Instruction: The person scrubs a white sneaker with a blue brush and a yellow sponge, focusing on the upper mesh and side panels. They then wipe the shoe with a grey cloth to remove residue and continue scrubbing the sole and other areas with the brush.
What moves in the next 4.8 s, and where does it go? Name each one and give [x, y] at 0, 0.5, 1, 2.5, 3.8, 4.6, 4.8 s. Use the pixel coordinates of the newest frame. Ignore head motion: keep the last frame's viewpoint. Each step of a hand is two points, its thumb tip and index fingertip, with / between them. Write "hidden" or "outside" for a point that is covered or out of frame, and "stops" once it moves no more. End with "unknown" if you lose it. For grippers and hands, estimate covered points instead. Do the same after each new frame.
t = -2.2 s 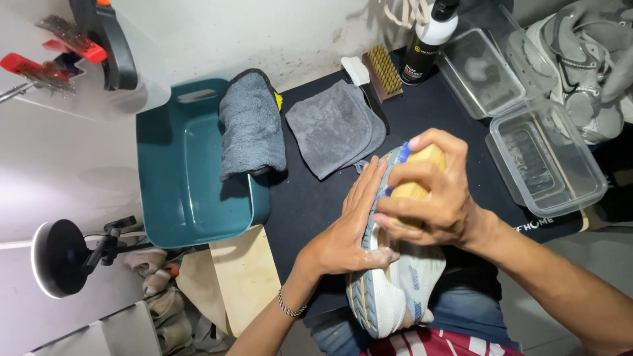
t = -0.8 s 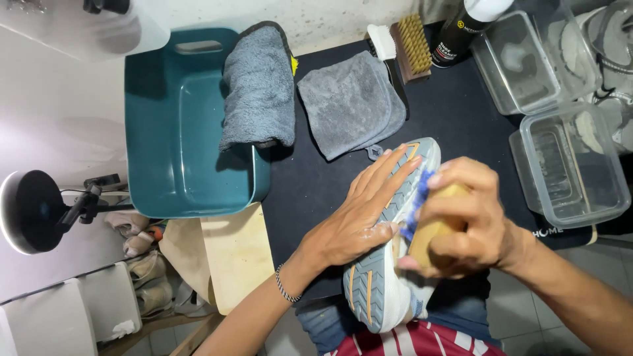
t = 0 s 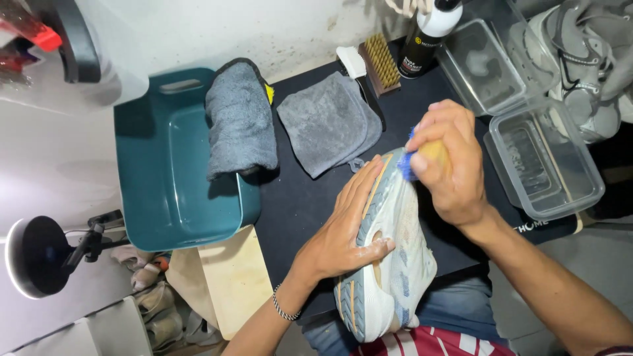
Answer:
white sneaker with orange sole insert: [391, 247] [390, 265] [397, 250] [397, 255] [394, 256] [395, 259] [395, 286]
wooden brush with blue bristles: [423, 158] [414, 189] [422, 142] [418, 143] [403, 150] [407, 148] [391, 205]
left hand: [394, 241]/[381, 164] [377, 249]/[375, 164] [401, 244]/[377, 163] [396, 244]/[376, 167] [391, 246]/[375, 166] [396, 236]/[369, 158] [389, 230]/[369, 163]
right hand: [417, 157]/[411, 148] [375, 223]/[378, 202] [425, 114]/[404, 127] [415, 117]/[398, 136] [395, 124]/[384, 146] [370, 155]/[375, 156] [357, 244]/[358, 225]

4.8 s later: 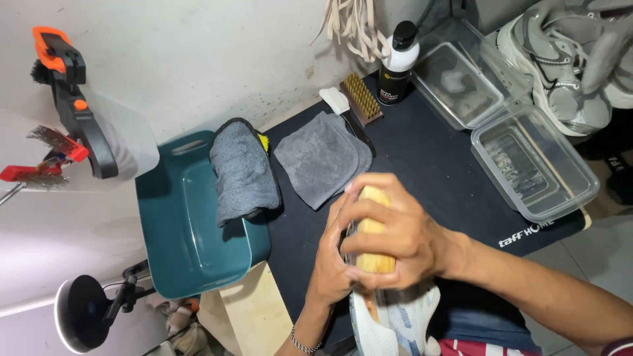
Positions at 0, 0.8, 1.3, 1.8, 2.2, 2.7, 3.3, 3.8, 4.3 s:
white sneaker with orange sole insert: [394, 305] [364, 258] [366, 256] [363, 258] [364, 267] stops
wooden brush with blue bristles: [372, 229] [407, 141] [397, 147] [407, 150] [412, 148] [418, 144] [407, 154] stops
blue-grey cloth with yellow backing: [244, 172] [244, 172] [244, 172] [244, 172] [244, 172] [244, 172] [244, 172] [253, 160] [359, 131]
left hand: [379, 251]/[356, 189] [361, 242]/[316, 177] [368, 266]/[306, 177] [366, 278]/[304, 176] [366, 293]/[303, 180] [356, 277]/[299, 181] [367, 290]/[313, 186] [364, 296]/[308, 186] [368, 290]/[316, 185]
right hand: [347, 269]/[348, 251] [446, 98]/[397, 129] [409, 139]/[401, 146] [426, 148]/[425, 135] [438, 144]/[428, 133] [423, 152]/[426, 132] [273, 150]/[273, 130] [232, 167]/[233, 164] [355, 158]/[345, 117]

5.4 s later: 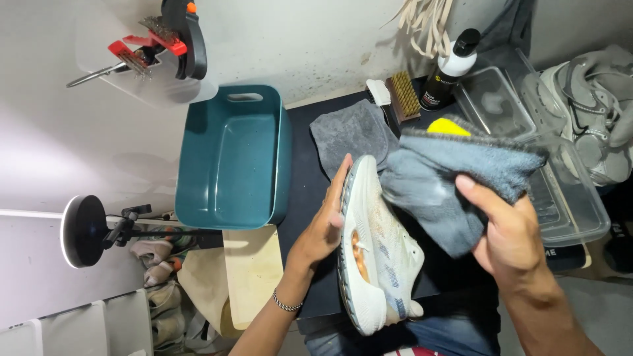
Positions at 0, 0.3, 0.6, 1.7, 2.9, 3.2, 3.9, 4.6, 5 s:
white sneaker with orange sole insert: [378, 247] [375, 258] [361, 184] [363, 197] [367, 204] [366, 243] [383, 283] [386, 303] [373, 233]
blue-grey cloth with yellow backing: [457, 183] [365, 185] [372, 240] [395, 255] [377, 273] [447, 244] [367, 214] [367, 224] [381, 294]
left hand: [332, 222]/[346, 160] [338, 208]/[337, 180] [316, 196]/[341, 159] [389, 229]/[322, 161] [309, 204]/[324, 151] [304, 198]/[332, 151] [304, 198]/[336, 152] [343, 186]/[362, 168] [345, 187]/[363, 170]
right hand: [463, 182]/[457, 150] [395, 218]/[361, 172] [382, 273]/[363, 255] [425, 235]/[391, 238] [418, 309]/[369, 287] [469, 223]/[449, 204] [408, 245]/[354, 241] [394, 250]/[365, 237] [417, 322]/[376, 316]

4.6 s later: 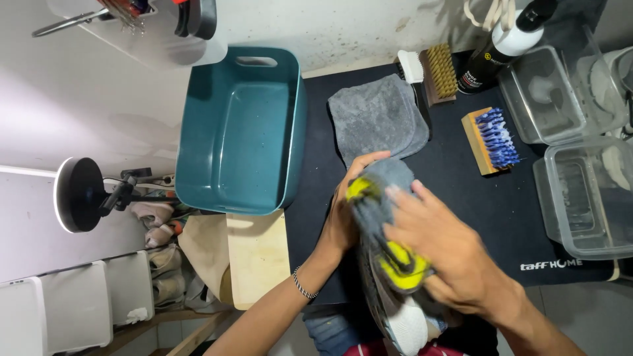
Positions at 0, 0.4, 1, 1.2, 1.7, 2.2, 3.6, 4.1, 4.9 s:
white sneaker with orange sole insert: [401, 309] [393, 232] [393, 316] [392, 229] [404, 264] [408, 262] [402, 229] [407, 266] [404, 232]
blue-grey cloth with yellow backing: [386, 220] [397, 300] [374, 236] [365, 293] [430, 111] [405, 139] [399, 121] [380, 190] [402, 156]
left hand: [365, 177]/[385, 156] [367, 179]/[388, 158] [355, 210]/[350, 183] [316, 179]/[341, 129] [317, 187]/[335, 128] [400, 197]/[318, 122] [372, 174]/[298, 108] [314, 166]/[307, 111] [340, 149]/[345, 111]
right hand: [418, 255]/[384, 236] [446, 350]/[390, 323] [408, 274]/[374, 240] [368, 351]/[345, 300] [441, 122]/[434, 113] [432, 111]/[408, 117] [417, 132]/[398, 130] [405, 226]/[376, 226] [433, 188]/[408, 166]

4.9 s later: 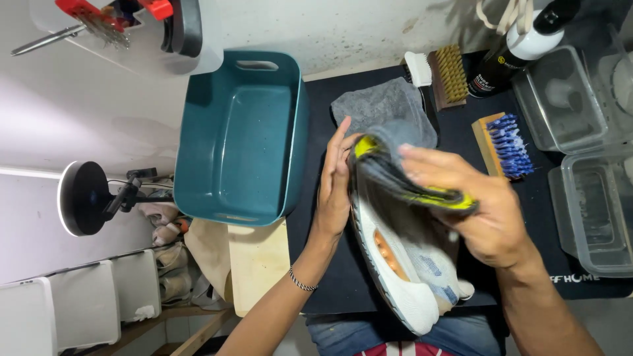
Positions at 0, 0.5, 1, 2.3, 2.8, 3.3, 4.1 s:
white sneaker with orange sole insert: [408, 247] [405, 305] [377, 220] [418, 259] [378, 193] [398, 231] [400, 231]
blue-grey cloth with yellow backing: [405, 170] [389, 230] [465, 219] [389, 165] [417, 233] [453, 274] [445, 271]
left hand: [340, 162]/[347, 119] [349, 158]/[348, 121] [335, 163]/[352, 122] [386, 199]/[326, 119] [376, 187]/[326, 117] [370, 193]/[349, 124] [373, 183]/[370, 132]
right hand: [439, 205]/[412, 181] [417, 269]/[396, 276] [526, 169]/[485, 171] [421, 163]/[383, 164] [428, 296]/[389, 275] [484, 284]/[456, 287] [452, 292]/[422, 287]

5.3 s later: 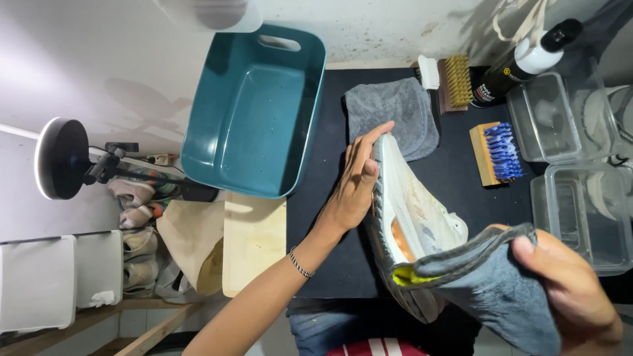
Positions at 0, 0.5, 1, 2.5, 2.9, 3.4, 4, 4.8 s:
white sneaker with orange sole insert: [413, 222] [418, 238] [418, 231] [434, 259] [413, 250] [400, 231] [402, 229] [405, 232]
blue-grey cloth with yellow backing: [487, 282] [398, 112] [328, 98] stops
left hand: [369, 165]/[390, 124] [377, 162]/[389, 135] [383, 158]/[385, 121] [388, 153]/[398, 146] [396, 156]/[409, 155] [428, 170]/[421, 127] [425, 169]/[421, 124] [431, 209]/[408, 118]
right hand: [517, 238]/[476, 244] [436, 52]/[403, 63] [374, 67]/[377, 48] [475, 294]/[486, 289] [444, 263]/[432, 236] [439, 251]/[427, 226] [433, 253]/[427, 216] [499, 185]/[556, 159]

